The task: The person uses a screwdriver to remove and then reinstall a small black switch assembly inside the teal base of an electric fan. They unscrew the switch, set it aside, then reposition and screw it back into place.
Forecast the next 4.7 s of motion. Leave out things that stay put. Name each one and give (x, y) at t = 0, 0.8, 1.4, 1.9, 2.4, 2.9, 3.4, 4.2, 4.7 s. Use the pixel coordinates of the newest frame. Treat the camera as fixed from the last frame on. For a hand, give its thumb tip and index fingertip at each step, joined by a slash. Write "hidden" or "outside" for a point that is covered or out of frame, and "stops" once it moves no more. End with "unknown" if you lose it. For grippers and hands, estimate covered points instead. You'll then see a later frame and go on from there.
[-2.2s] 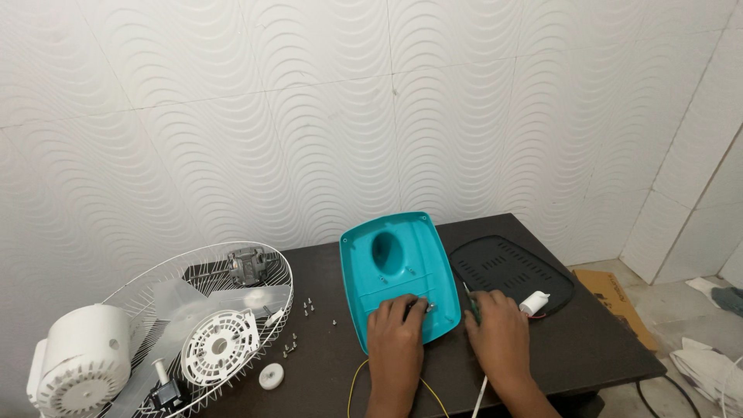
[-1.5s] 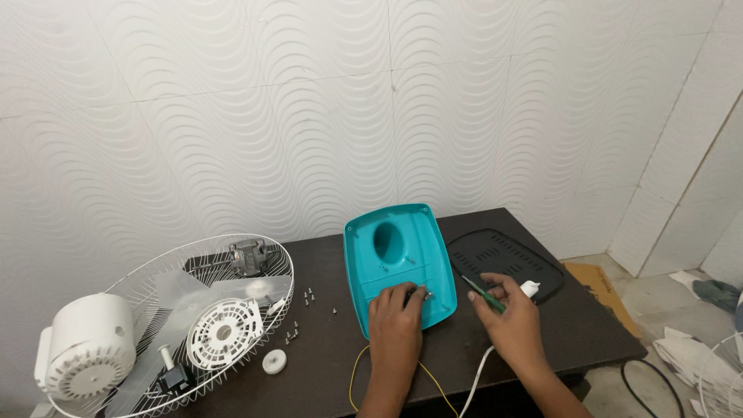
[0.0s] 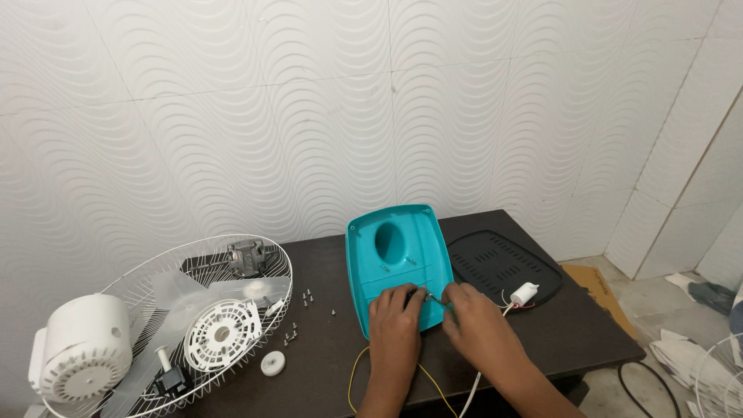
left hand: (414, 308)/(421, 288) (419, 316)/(421, 287) (420, 316)/(421, 288) (420, 317)/(422, 288) (420, 314)/(421, 287) (420, 314)/(422, 287) (440, 331)/(426, 322) (437, 334)/(425, 329) (434, 332)/(424, 329)
right hand: (443, 312)/(445, 300) (441, 306)/(449, 300) (439, 303)/(452, 309) (440, 302)/(455, 312) (441, 303)/(454, 313) (442, 303)/(454, 312) (443, 301)/(448, 302) (442, 299)/(458, 311) (439, 302)/(455, 311)

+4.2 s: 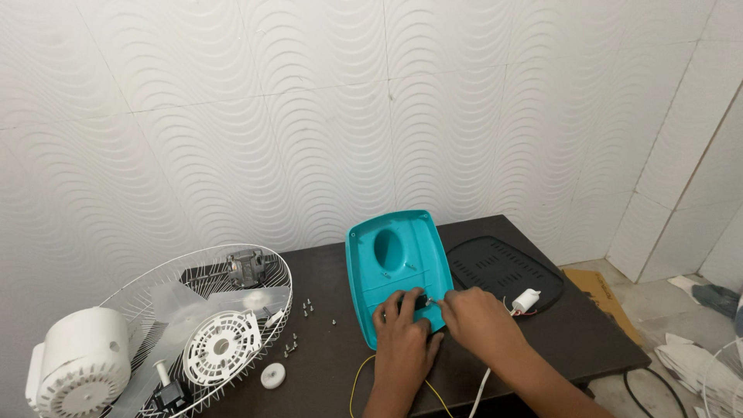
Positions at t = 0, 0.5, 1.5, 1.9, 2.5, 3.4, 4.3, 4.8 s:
green screwdriver: (439, 303) (438, 304) (440, 304) (442, 308) (432, 306) (443, 329) (449, 335) (440, 332)
black switch assembly: (406, 307) (406, 305) (407, 306) (406, 308) (408, 310) (402, 311) (433, 302) (427, 305)
left hand: (437, 340)/(425, 335) (435, 338)/(424, 335) (438, 341)/(427, 336) (438, 340)/(427, 335) (438, 342)/(427, 337) (360, 302)/(333, 289) (403, 313)/(400, 302) (392, 309)/(389, 298)
right hand: (442, 304)/(458, 316) (439, 308)/(455, 317) (441, 306)/(444, 305) (439, 312)/(445, 302) (439, 311)/(449, 316) (437, 332)/(436, 317) (439, 339)/(436, 325) (437, 336)/(428, 326)

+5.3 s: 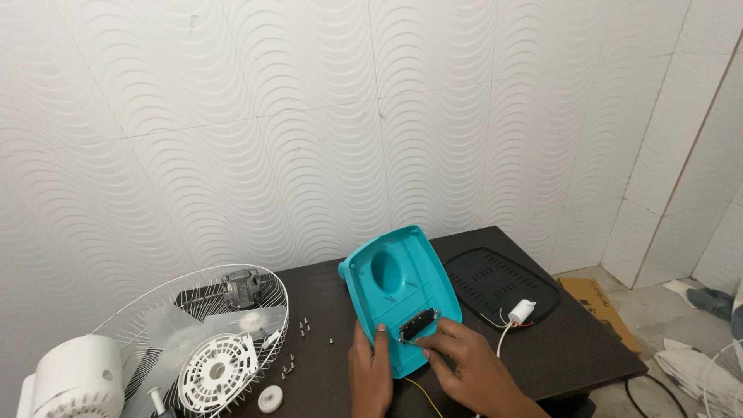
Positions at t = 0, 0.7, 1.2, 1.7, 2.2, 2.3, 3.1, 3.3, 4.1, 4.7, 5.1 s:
green screwdriver: (427, 348) (417, 346) (427, 349) (454, 330) (462, 331) (462, 331) (462, 331) (456, 332) (463, 321) (465, 305) (466, 329)
black switch assembly: (418, 324) (418, 324) (415, 324) (401, 330) (408, 326) stops
left hand: (379, 323)/(377, 312) (385, 328)/(372, 311) (382, 330)/(369, 312) (373, 320)/(364, 317) (395, 326)/(369, 314) (396, 327)/(368, 314) (400, 329)/(373, 314) (402, 330)/(375, 311) (403, 331)/(378, 314) (398, 334)/(367, 308) (401, 339)/(374, 316)
right hand: (425, 356)/(416, 347) (425, 361)/(415, 344) (411, 350)/(416, 351) (444, 331)/(442, 319) (455, 333)/(454, 325) (454, 334)/(453, 325) (451, 333)/(451, 324) (444, 333)/(443, 322) (447, 318)/(445, 317) (458, 319)/(454, 304) (458, 331)/(453, 314)

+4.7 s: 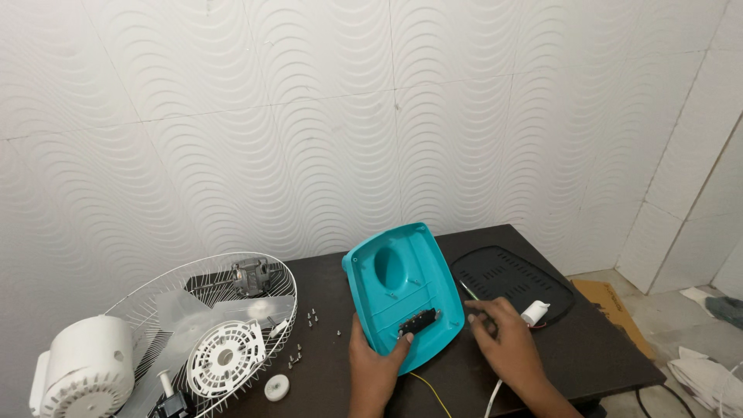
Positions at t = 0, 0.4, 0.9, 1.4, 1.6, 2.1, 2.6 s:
green screwdriver: (479, 307) (480, 331) (477, 332) (477, 332) (477, 332) hidden hidden
white capacitor with cord: (535, 312) (535, 312) (534, 316) (544, 293) (533, 270) (435, 286) (437, 296)
left hand: (410, 333)/(379, 305) (413, 338)/(386, 313) (379, 348)/(343, 306) (383, 330)/(350, 296) (389, 335)/(354, 300) (326, 334)/(322, 320) (349, 341)/(351, 321)
right hand: (472, 321)/(467, 305) (470, 332)/(466, 315) (534, 305)/(538, 284) (524, 291)/(542, 278) (516, 277)/(538, 248) (440, 297)/(437, 279) (442, 309)/(443, 288)

